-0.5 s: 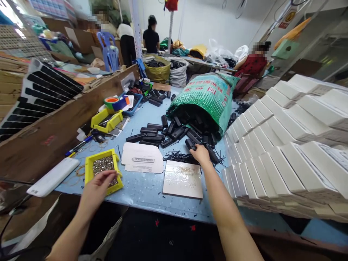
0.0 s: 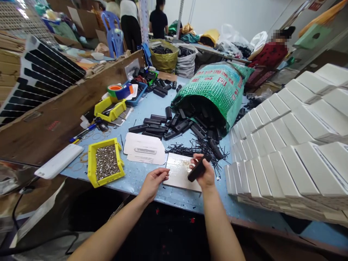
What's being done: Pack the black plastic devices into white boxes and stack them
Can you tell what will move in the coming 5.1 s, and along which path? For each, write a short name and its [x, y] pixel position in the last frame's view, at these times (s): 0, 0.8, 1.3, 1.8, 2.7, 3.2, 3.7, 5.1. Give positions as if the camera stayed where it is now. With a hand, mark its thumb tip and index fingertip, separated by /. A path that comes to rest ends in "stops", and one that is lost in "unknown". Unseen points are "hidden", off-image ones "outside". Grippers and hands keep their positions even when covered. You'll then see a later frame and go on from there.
black plastic device: [198, 168] [192, 172] [190, 171] [191, 171] [192, 174] [157, 168] hidden hidden
white cardboard box: [145, 149] [145, 149] [156, 152] [158, 185] [152, 176] [153, 176] [155, 171] outside
left hand: [168, 172]/[169, 170] [167, 175]/[164, 166] [154, 162]/[156, 160] [157, 199]/[160, 174] [144, 163]/[145, 158] [157, 182]/[149, 164] [160, 179]/[154, 161] [116, 156]/[116, 149]
right hand: [200, 159]/[198, 153] [192, 165]/[193, 166] [185, 164]/[190, 155] [168, 189]/[169, 190] [191, 176]/[187, 169] [166, 155]/[165, 152] [185, 135]/[186, 135] outside

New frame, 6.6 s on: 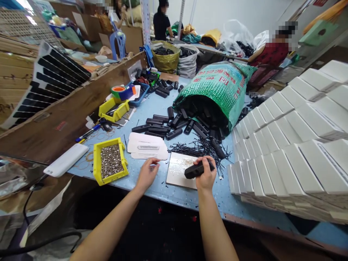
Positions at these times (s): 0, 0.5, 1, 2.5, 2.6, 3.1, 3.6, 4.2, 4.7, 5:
black plastic device: [198, 170] [203, 178] [197, 171] [181, 185] [180, 183] [197, 181] [195, 170] [195, 173] [196, 173] [198, 174]
white cardboard box: [147, 146] [147, 146] [147, 146] [147, 146] [147, 146] [147, 146] [147, 146] [147, 146] [150, 146] [159, 182]
left hand: [159, 165]/[159, 162] [113, 162]/[113, 166] [175, 176]/[176, 172] [108, 126]/[112, 126] [104, 119]/[100, 112] [112, 161]/[114, 165] [176, 174]/[175, 173] [179, 178]/[170, 177] [148, 157]/[151, 151] [166, 180]/[170, 179]
right hand: [205, 159]/[205, 159] [200, 171]/[201, 171] [210, 161]/[208, 161] [189, 168]/[189, 170] [189, 166]/[188, 168] [198, 173]/[199, 172] [206, 161]/[204, 160] [205, 164]/[203, 166] [196, 162]/[205, 158] [165, 178]/[166, 165]

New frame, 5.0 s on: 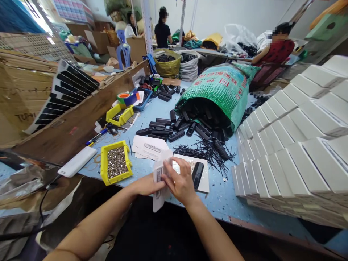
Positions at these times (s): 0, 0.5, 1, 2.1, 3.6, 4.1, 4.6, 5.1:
black plastic device: [176, 136] [176, 136] [176, 136] [176, 136] [176, 136] [176, 136] [176, 136] [187, 137]
white cardboard box: [160, 181] [164, 194] [161, 192] [160, 172] hidden outside hidden hidden
left hand: [167, 180]/[171, 179] [172, 198]/[176, 179] [172, 189]/[166, 163] [165, 180]/[160, 166] unknown
right hand: [167, 177]/[166, 164] [182, 173]/[175, 168] [182, 184]/[173, 173] [177, 144]/[175, 141] unknown

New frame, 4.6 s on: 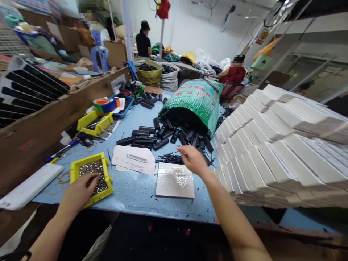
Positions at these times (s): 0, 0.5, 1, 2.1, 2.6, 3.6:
black plastic device: [161, 144] [172, 145] [173, 175] [179, 183] [182, 180] [178, 181]
white cardboard box: [134, 158] [134, 158] [134, 158] [148, 165] [149, 199] [143, 186]
left hand: [99, 177]/[99, 176] [138, 182]/[137, 181] [158, 183]/[152, 181] [145, 175]/[150, 172] [152, 209]/[154, 185] [137, 180]/[142, 177]
right hand: [174, 149]/[171, 144] [170, 152]/[171, 145] [180, 165]/[180, 167] [174, 173]/[176, 164] [162, 194]/[162, 194] [176, 183]/[184, 173]

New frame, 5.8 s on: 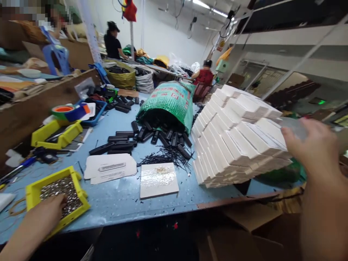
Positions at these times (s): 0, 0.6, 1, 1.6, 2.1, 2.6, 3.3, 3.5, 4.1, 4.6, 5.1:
black plastic device: [155, 138] [150, 145] [149, 169] [155, 172] [154, 170] [155, 171] [161, 169] [161, 169] [161, 169] [163, 174] [185, 171]
white cardboard box: [111, 166] [111, 166] [111, 166] [111, 166] [111, 166] [111, 166] [123, 166] [135, 192] [139, 213] [126, 220] [120, 228]
left hand: [65, 197]/[63, 206] [93, 202]/[93, 201] [128, 178]/[128, 178] [145, 184]/[137, 184] [148, 183]/[141, 185] [146, 187]/[142, 192] [119, 174]/[121, 172] [140, 194]/[147, 182] [149, 217]/[146, 186] [142, 203]/[132, 183] [135, 205]/[129, 193]
right hand: [284, 123]/[297, 117] [153, 144]/[149, 142] [154, 167]/[153, 156] [167, 161]/[167, 162] [166, 161]/[166, 162] [165, 162]/[166, 165] [167, 164]/[170, 159] [146, 186]/[144, 175] [150, 195]/[142, 187] [157, 174]/[160, 166] [189, 164]/[186, 169]

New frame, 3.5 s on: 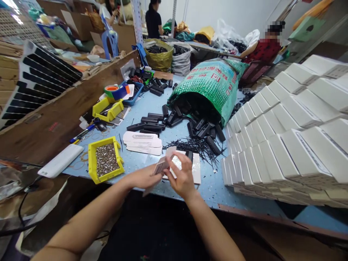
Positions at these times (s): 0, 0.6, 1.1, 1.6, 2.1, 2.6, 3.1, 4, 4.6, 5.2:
black plastic device: [189, 157] [189, 157] [187, 163] [214, 168] [213, 175] [198, 170] [199, 177] [148, 161] hidden hidden
white cardboard box: [158, 172] [160, 191] [148, 192] [143, 196] [156, 179] [144, 170] [154, 169] [150, 169] [156, 169] [197, 168]
left hand: [163, 175]/[170, 166] [167, 198]/[168, 169] [163, 183]/[156, 162] [157, 182]/[153, 170] [150, 163]/[151, 160] [137, 162]/[141, 162] [147, 161]/[152, 160] [157, 173]/[151, 159] [161, 176]/[155, 154] unknown
right hand: [169, 170]/[168, 159] [172, 180]/[165, 169] [181, 161]/[185, 154] [220, 161]/[214, 164] [222, 168]/[219, 172] [201, 160]/[203, 165] [209, 162]/[204, 167] [172, 142]/[170, 142] [158, 168]/[154, 162] [192, 186]/[201, 158]

